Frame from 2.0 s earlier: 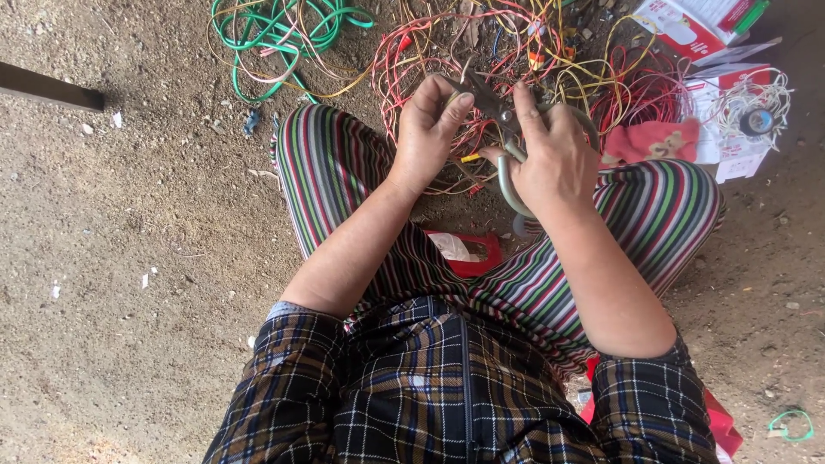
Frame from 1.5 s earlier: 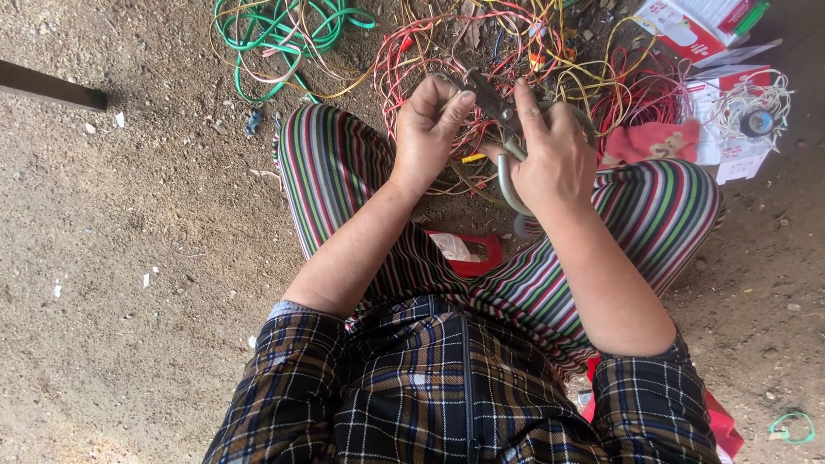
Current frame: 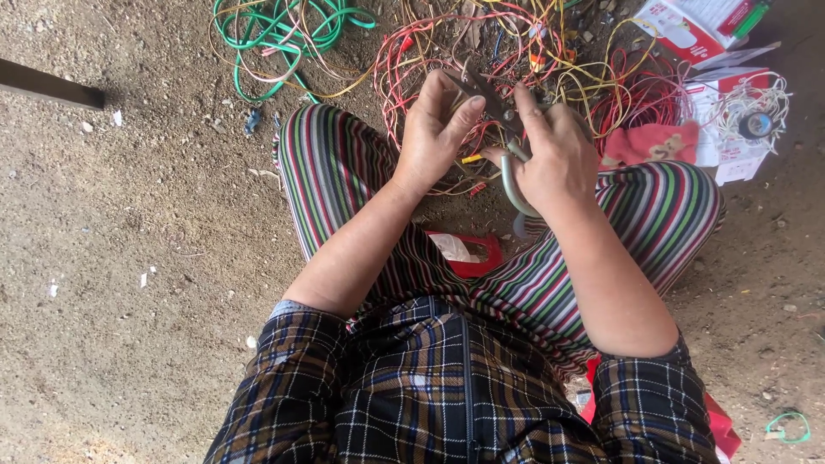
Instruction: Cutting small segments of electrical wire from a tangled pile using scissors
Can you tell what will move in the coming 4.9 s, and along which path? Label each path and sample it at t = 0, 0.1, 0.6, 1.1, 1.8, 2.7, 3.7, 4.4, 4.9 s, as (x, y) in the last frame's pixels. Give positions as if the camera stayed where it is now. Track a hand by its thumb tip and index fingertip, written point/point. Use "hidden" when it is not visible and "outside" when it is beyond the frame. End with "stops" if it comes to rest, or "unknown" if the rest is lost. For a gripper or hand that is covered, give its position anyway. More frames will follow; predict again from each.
thin yellowish wire with pale tip: (459, 94) (460, 94) (458, 95) (459, 96) (462, 98) (462, 101) (468, 87) (472, 84) (467, 99)
left hand: (479, 101)/(468, 95) (479, 101)/(466, 100) (478, 104)/(466, 108) (481, 105)/(469, 109) (480, 108)/(476, 112) (481, 112)/(480, 113) (480, 103)/(472, 124) (467, 100)/(470, 105) (484, 110)/(471, 113)

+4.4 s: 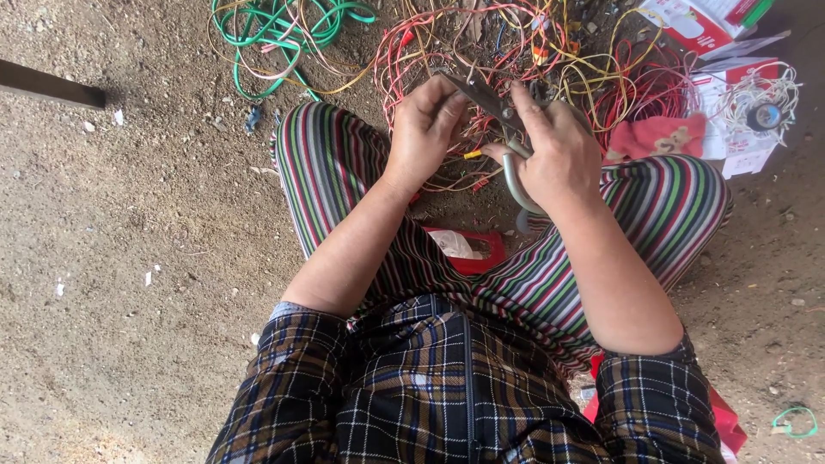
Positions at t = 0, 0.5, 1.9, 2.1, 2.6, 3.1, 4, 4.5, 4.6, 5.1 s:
large metal scissors with grey handles: (509, 120) (509, 125) (509, 123) (512, 122) (535, 102) (522, 111) (514, 117) stops
thin yellowish wire with pale tip: (468, 81) (462, 96) (458, 86) (463, 85) (463, 82) (455, 77) (450, 70) stops
left hand: (463, 97)/(466, 102) (480, 107)/(467, 110) (466, 98)/(462, 110) (470, 99)/(465, 109) (463, 96)/(471, 76) (453, 89)/(457, 87) (443, 84)/(449, 82) (457, 87)/(451, 82) (455, 85)/(450, 84) (453, 82)/(444, 95)
right hand: (485, 147)/(517, 83) (486, 145)/(513, 84) (486, 143)/(519, 76) (493, 142)/(523, 77) (501, 129)/(533, 73) (494, 139)/(533, 73) (495, 142)/(526, 84) (488, 142)/(523, 78) stops

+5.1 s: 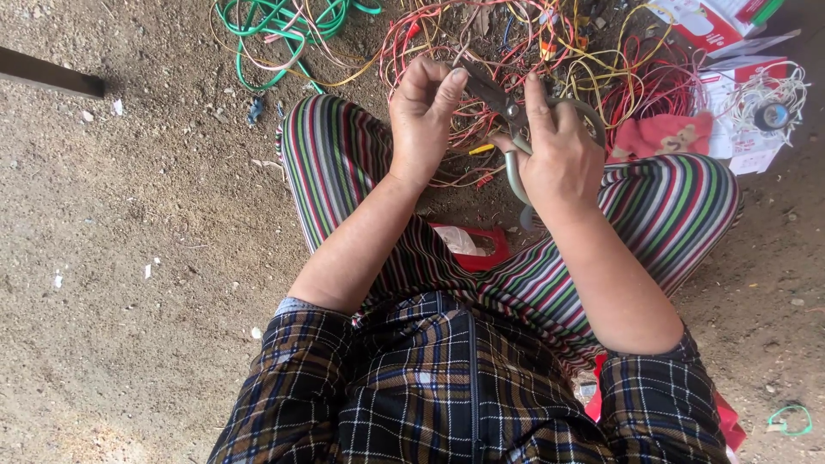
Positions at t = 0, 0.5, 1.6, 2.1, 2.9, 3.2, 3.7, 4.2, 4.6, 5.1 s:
large metal scissors with grey handles: (516, 115) (533, 106) (514, 118) (515, 117) (515, 116) (514, 115) (520, 116) (522, 112) (519, 115) (530, 122)
left hand: (461, 77)/(452, 90) (445, 76)/(448, 75) (469, 83)/(461, 86) (469, 82)/(458, 96) (469, 84)/(469, 84) (469, 82)/(464, 96) (453, 83)/(464, 68) (458, 86)/(465, 77) (454, 81)/(459, 83) (462, 78)/(470, 70)
right hand: (493, 135)/(533, 73) (506, 128)/(542, 71) (490, 145)/(531, 73) (490, 145)/(533, 75) (493, 142)/(533, 75) (490, 140)/(530, 76) (495, 141)/(537, 77) (502, 127)/(543, 72) (497, 135)/(531, 85) (511, 134)/(514, 110)

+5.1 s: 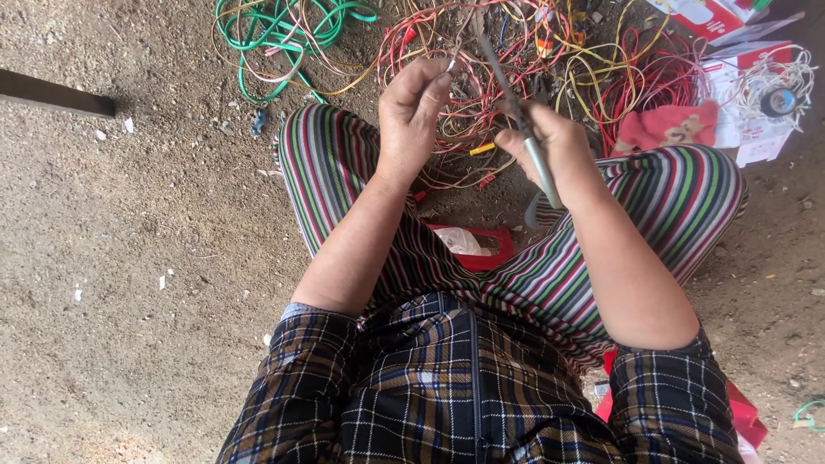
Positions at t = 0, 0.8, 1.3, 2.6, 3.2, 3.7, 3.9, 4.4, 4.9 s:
large metal scissors with grey handles: (521, 119) (583, 83) (580, 88) (499, 110) (501, 112) stops
thin yellowish wire with pale tip: (450, 66) (521, 104) (526, 107) (435, 60) (440, 64) (442, 65) (442, 66) (443, 74) (443, 77)
left hand: (448, 79)/(456, 71) (505, 111)/(515, 112) (514, 117)/(523, 120) (431, 69)/(443, 65) (452, 75)/(446, 78) (457, 77)/(437, 90) (456, 76)/(436, 91) (463, 84)/(446, 87) (462, 89)/(440, 100)
right hand: (502, 132)/(505, 108) (539, 110)/(578, 51) (550, 98)/(593, 49) (482, 163)/(490, 85) (485, 144)/(495, 80) stops

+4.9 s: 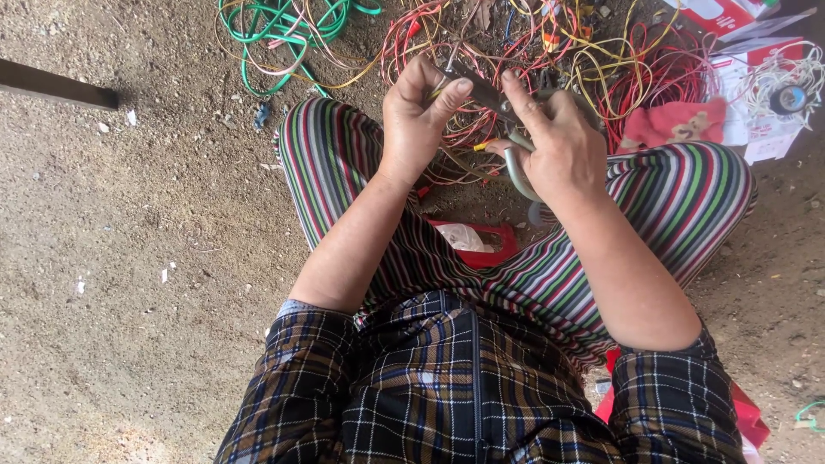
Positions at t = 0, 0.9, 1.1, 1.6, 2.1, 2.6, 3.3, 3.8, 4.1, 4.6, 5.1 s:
large metal scissors with grey handles: (508, 112) (525, 101) (512, 104) (512, 106) (505, 116) (499, 132) (610, 73) (569, 91) (576, 100) (561, 84) (521, 96)
thin yellowish wire with pale tip: (446, 72) (443, 57) (447, 58) (445, 67) (448, 66) (446, 71) (488, 93) (530, 118) (527, 121) (484, 66) (455, 54)
left hand: (465, 85)/(443, 96) (437, 70)/(450, 60) (439, 73)/(451, 67) (436, 76)/(448, 80) (438, 76)/(451, 77) (430, 81)/(450, 80) (477, 99)/(493, 89) (513, 136)/(528, 118) (522, 131)/(532, 133) (479, 84)/(493, 80) (454, 70)/(465, 61)
right hand: (494, 144)/(505, 77) (503, 134)/(531, 67) (497, 134)/(517, 63) (498, 131)/(519, 70) (487, 145)/(502, 93) (508, 157)/(474, 131) (568, 108)/(575, 59) (531, 110)/(560, 62) (539, 106)/(564, 71) (527, 111)/(571, 52) (494, 150)/(540, 64)

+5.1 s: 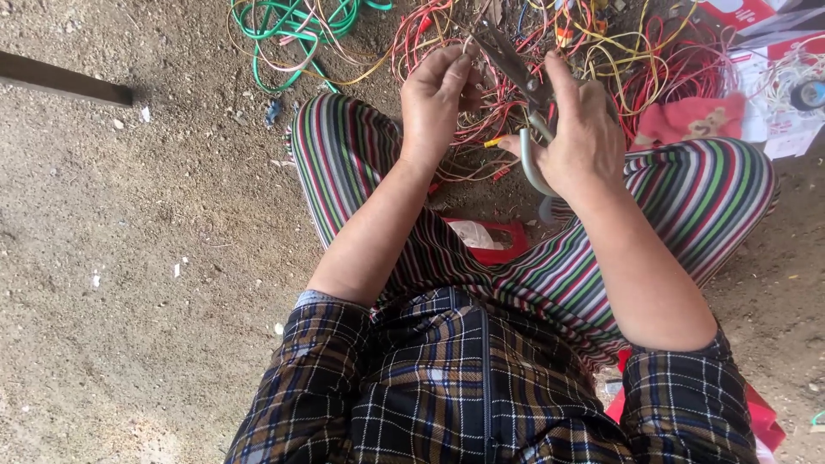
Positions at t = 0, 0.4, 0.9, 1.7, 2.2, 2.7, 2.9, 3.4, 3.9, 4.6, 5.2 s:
large metal scissors with grey handles: (534, 90) (527, 95) (530, 93) (528, 92) (529, 96) (522, 108) (526, 106) (526, 102) (528, 98) (531, 105) (533, 115)
thin yellowish wire with pale tip: (467, 46) (471, 45) (476, 41) (472, 39) (480, 50) (475, 52) (471, 52) (468, 51) (474, 50) (478, 47) (486, 56)
left hand: (466, 63)/(476, 53) (467, 68)/(480, 53) (478, 60)/(478, 69) (485, 62)/(477, 42) (482, 63)/(472, 83) (471, 64)/(482, 66) (469, 63)/(475, 63) (470, 65)/(469, 54) (475, 67)/(474, 57) (467, 58)/(468, 45) (484, 67)/(485, 64)
right hand: (505, 145)/(554, 56) (505, 140)/(531, 62) (507, 134)/(540, 56) (515, 123)/(539, 56) (501, 127)/(537, 59) (510, 147)/(519, 89) (506, 139)/(528, 76) (507, 140)/(541, 70) (509, 133)/(538, 66) (514, 144)/(539, 80) (522, 136)/(523, 94)

